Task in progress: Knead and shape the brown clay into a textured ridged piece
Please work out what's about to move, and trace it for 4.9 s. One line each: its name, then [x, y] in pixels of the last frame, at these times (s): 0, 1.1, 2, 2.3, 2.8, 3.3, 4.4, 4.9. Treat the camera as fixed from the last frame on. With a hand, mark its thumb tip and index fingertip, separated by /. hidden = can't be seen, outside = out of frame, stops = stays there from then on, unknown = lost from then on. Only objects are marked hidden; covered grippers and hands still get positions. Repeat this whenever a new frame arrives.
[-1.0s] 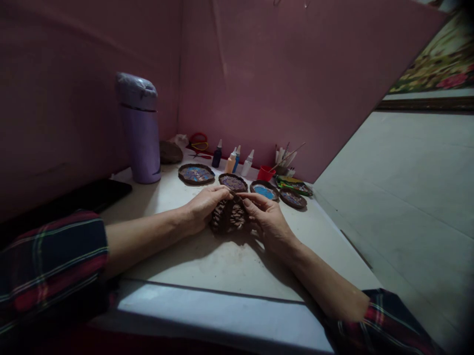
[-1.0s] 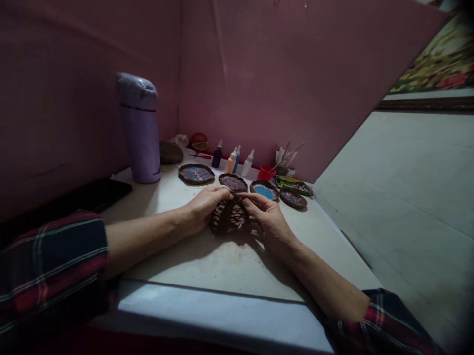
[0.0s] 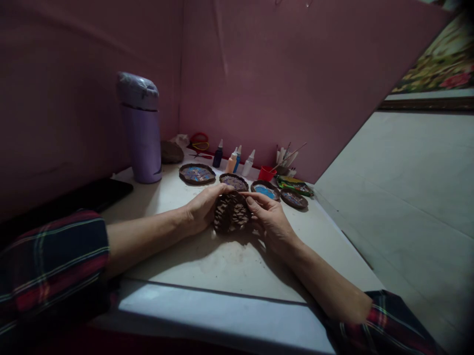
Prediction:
left hand: [235, 191]/[242, 198] [237, 199]/[239, 197] [236, 198]/[242, 197] [242, 195]/[241, 199] [237, 203]/[239, 200] [239, 197]/[241, 200] [246, 199]/[240, 199] [238, 203]/[238, 199]

